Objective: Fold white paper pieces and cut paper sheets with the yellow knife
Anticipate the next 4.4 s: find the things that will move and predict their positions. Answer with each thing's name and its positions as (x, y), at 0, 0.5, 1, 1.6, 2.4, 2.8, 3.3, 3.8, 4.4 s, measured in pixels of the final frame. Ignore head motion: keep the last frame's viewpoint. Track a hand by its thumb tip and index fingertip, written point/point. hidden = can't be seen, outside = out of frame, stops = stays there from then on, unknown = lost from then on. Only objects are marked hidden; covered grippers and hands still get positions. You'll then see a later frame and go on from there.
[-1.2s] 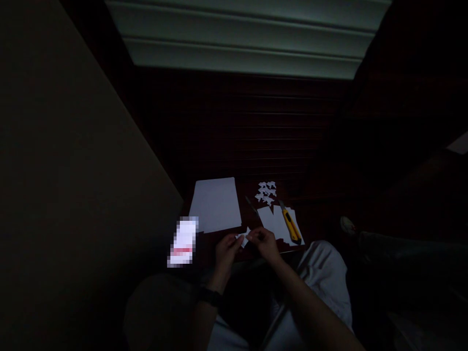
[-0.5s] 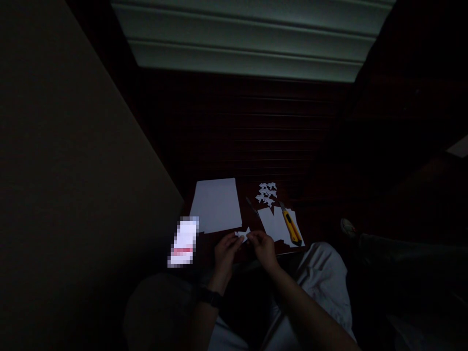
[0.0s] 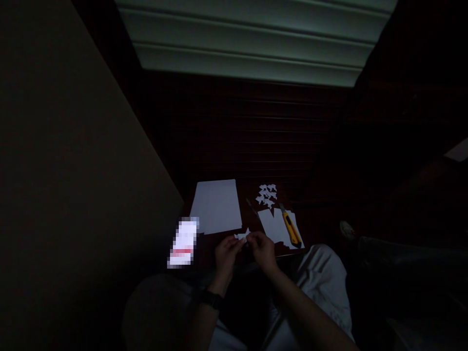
small folded white paper piece: (244, 236) (245, 238) (244, 236) (242, 239) (245, 253) (245, 250) (245, 250) (246, 250) (245, 243)
left hand: (243, 242)/(240, 237) (244, 241)/(242, 235) (242, 240)/(242, 237) (239, 238)/(240, 236) (243, 242)/(245, 246) stops
right hand: (253, 238)/(249, 238) (255, 245)/(248, 239) (253, 247)/(247, 243) (250, 242)/(248, 236) (247, 244)/(248, 248) (249, 238)/(249, 241) (248, 243)/(249, 240) stops

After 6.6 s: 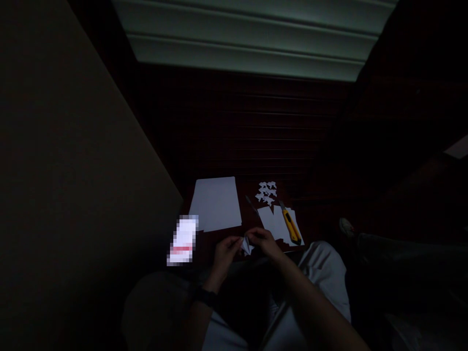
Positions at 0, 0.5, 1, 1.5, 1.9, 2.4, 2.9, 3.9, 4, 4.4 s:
right hand: (251, 235)/(248, 235) (247, 238)/(248, 236) (248, 237)/(247, 237) (248, 237)/(248, 239) (250, 240)/(248, 241) (249, 242)/(250, 246) (249, 236)/(250, 240) stops

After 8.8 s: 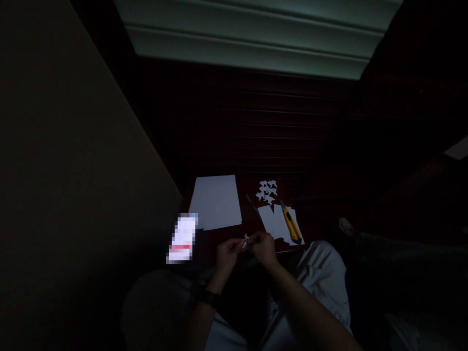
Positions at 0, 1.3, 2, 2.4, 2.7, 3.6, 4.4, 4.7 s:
right hand: (251, 240)/(249, 241) (247, 237)/(248, 230) (248, 235)/(250, 227) (247, 237)/(248, 227) (247, 235)/(247, 225) (247, 243)/(245, 231) stops

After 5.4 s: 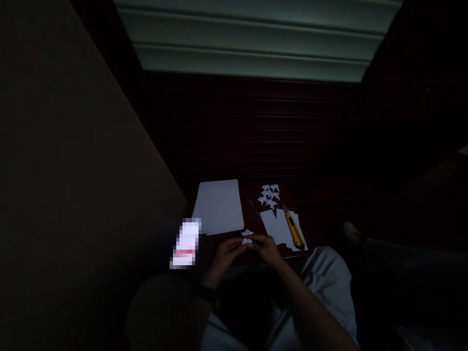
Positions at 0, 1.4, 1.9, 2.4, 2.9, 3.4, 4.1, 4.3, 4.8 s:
small folded white paper piece: (247, 238) (241, 222) (241, 223) (248, 227) (253, 227) (255, 230) (251, 228) (251, 230) (251, 235)
left hand: (247, 247)/(249, 241) (241, 230)/(239, 225) (241, 230)/(239, 225) (246, 233)/(247, 231) (251, 232)/(250, 225) unknown
right hand: (250, 246)/(247, 237) (258, 235)/(259, 232) (257, 237)/(258, 234) (255, 233)/(252, 224) (255, 236)/(254, 222) (260, 225)/(263, 233) (256, 232)/(255, 227) (256, 233)/(255, 228) (257, 237)/(253, 227)

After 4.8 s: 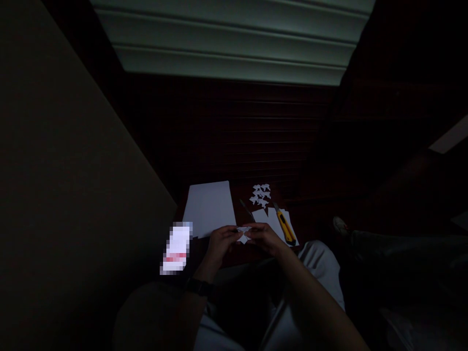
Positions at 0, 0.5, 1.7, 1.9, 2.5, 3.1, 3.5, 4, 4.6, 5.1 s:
left hand: (242, 233)/(240, 229) (241, 233)/(241, 230) (240, 238)/(242, 232) (239, 235)/(242, 231) (240, 234)/(237, 230) (239, 233)/(239, 231) (242, 237)/(243, 230) (246, 239)/(244, 233) (245, 238)/(247, 234) (244, 239)/(248, 234)

